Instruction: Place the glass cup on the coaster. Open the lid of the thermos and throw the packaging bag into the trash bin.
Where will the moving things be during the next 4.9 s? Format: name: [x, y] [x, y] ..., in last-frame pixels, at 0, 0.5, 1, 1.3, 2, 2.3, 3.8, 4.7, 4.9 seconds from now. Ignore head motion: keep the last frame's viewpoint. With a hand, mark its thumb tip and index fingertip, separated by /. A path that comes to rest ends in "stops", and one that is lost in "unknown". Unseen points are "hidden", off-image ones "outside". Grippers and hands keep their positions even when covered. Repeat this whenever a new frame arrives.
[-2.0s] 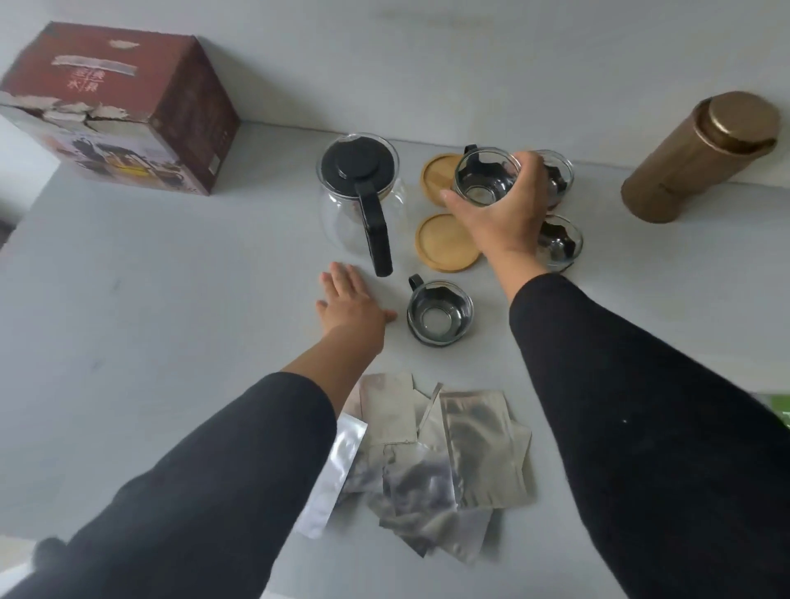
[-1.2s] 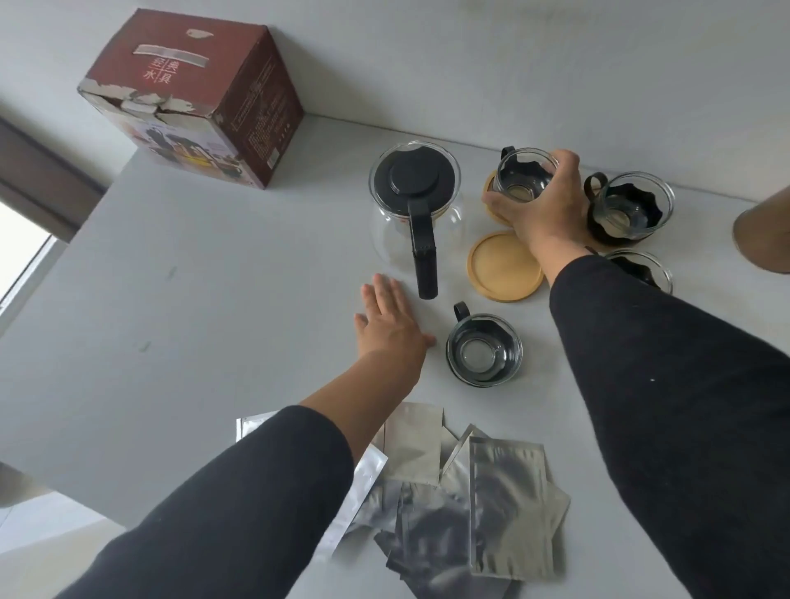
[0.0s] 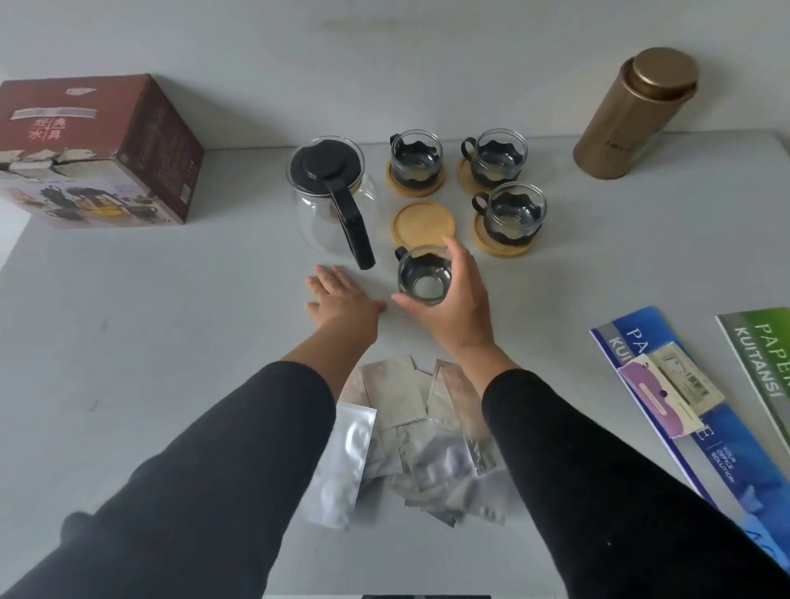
glass cup with black handle: [426, 275] [426, 205] [424, 212] stops
bronze thermos lid: [663, 73] [663, 73] [663, 73] [663, 73] [663, 73] [674, 66] [704, 93] [621, 225] [626, 223]
left hand: [375, 304]/[328, 263] [374, 301]/[329, 263] [374, 301]/[329, 262] [374, 300]/[328, 266] [605, 188]/[555, 132] [662, 168]/[602, 108] [609, 188]/[583, 149] [578, 250]/[583, 208] [574, 253]/[579, 208]
right hand: [394, 296]/[443, 239] [393, 222]/[440, 164] [395, 233]/[437, 176] [405, 218]/[452, 162] [682, 103]/[755, 39] [687, 76]/[722, 36] [680, 98]/[725, 73] [597, 235]/[641, 201] [605, 229]/[648, 188]

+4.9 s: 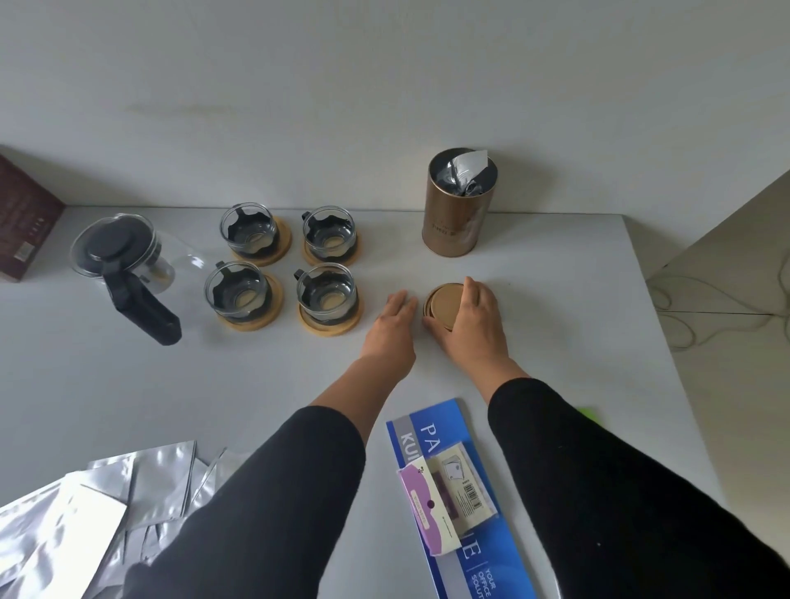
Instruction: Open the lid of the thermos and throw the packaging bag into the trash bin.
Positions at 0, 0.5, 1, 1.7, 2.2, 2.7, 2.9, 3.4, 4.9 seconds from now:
bunch of silver foil bags: [109, 521] [109, 521] [109, 521] [121, 553] [121, 534] [104, 555] [107, 554] [135, 540] [63, 597]
left hand: [396, 334]/[409, 287] [387, 334]/[400, 288] [238, 419]/[245, 373] [116, 557]/[39, 483] [129, 545]/[86, 485] [129, 546]/[100, 504] [123, 542]/[108, 486] [139, 534]/[125, 449] [79, 578]/[43, 562]
right hand: [425, 312]/[474, 271] [437, 299]/[475, 261] [304, 418]/[364, 369] [175, 540]/[260, 463] [142, 526]/[227, 468] [117, 532]/[134, 543] [143, 537]/[146, 552] [164, 530]/[183, 527] [89, 579]/[119, 535]

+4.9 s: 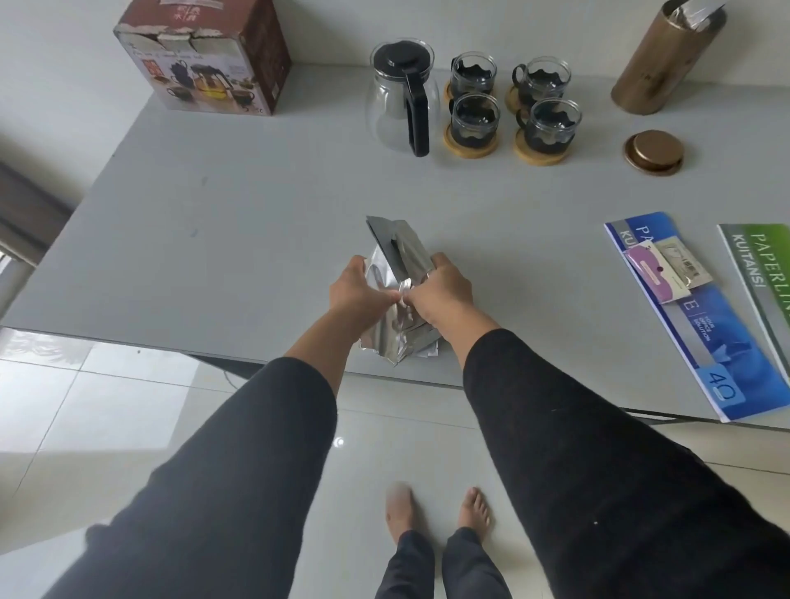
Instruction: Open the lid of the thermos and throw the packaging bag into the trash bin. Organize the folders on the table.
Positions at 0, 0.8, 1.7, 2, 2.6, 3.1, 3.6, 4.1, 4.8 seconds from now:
bunch of silver foil bags: [400, 291] [527, 245] outside [727, 496] [642, 499] stops
blue receipt booklet: [695, 312] [695, 312] [695, 312] [695, 312] [695, 312] [695, 312] [695, 312] [695, 312] [679, 317]
left hand: [398, 290]/[374, 276] [536, 253]/[508, 227] outside [757, 507]/[740, 472] [672, 491]/[689, 465] outside outside [719, 267]/[678, 266] [668, 246]/[632, 250]
right hand: [407, 290]/[419, 269] [533, 261]/[555, 246] outside [760, 518]/[772, 528] [682, 530]/[734, 527] outside outside outside [684, 261]/[694, 268]

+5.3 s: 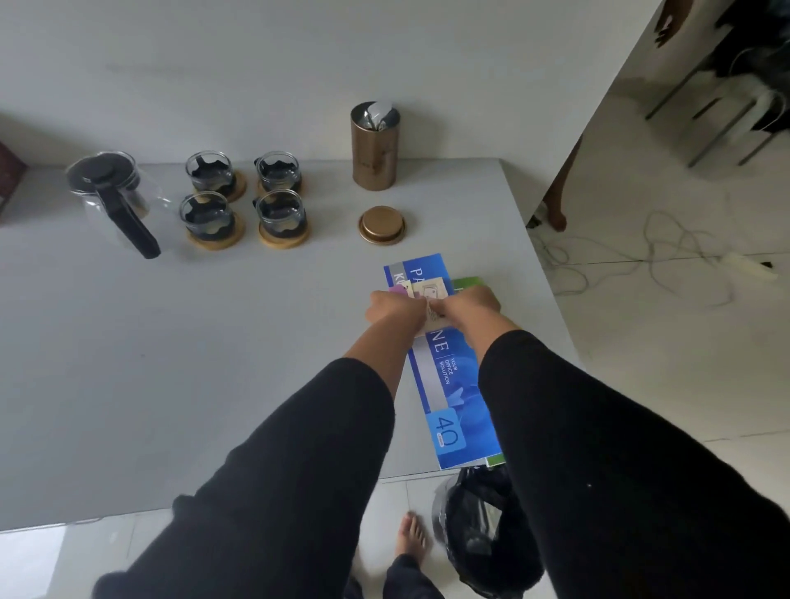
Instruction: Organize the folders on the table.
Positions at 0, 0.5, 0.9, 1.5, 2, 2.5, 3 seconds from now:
blue receipt booklet: [443, 361] [477, 375] [475, 378] [473, 300] [449, 255] [441, 254] [437, 255]
green receipt booklet: [469, 287] [469, 374] [468, 453] [451, 365] [430, 305] [426, 301] hidden
small purple and white packet: [423, 301] [469, 317] [468, 315] [472, 235] [440, 184] [429, 177] [426, 177]
left hand: [422, 292]/[394, 299] [464, 319]/[442, 321] [467, 323]/[453, 323] [470, 229]/[452, 236] [433, 179]/[422, 185] [425, 185]/[414, 188] [420, 180]/[406, 186]
right hand: [427, 294]/[455, 303] [479, 318]/[496, 323] [477, 321]/[491, 321] [479, 231]/[496, 235] [445, 178]/[458, 183] [436, 180]/[443, 184] [431, 176]/[438, 185]

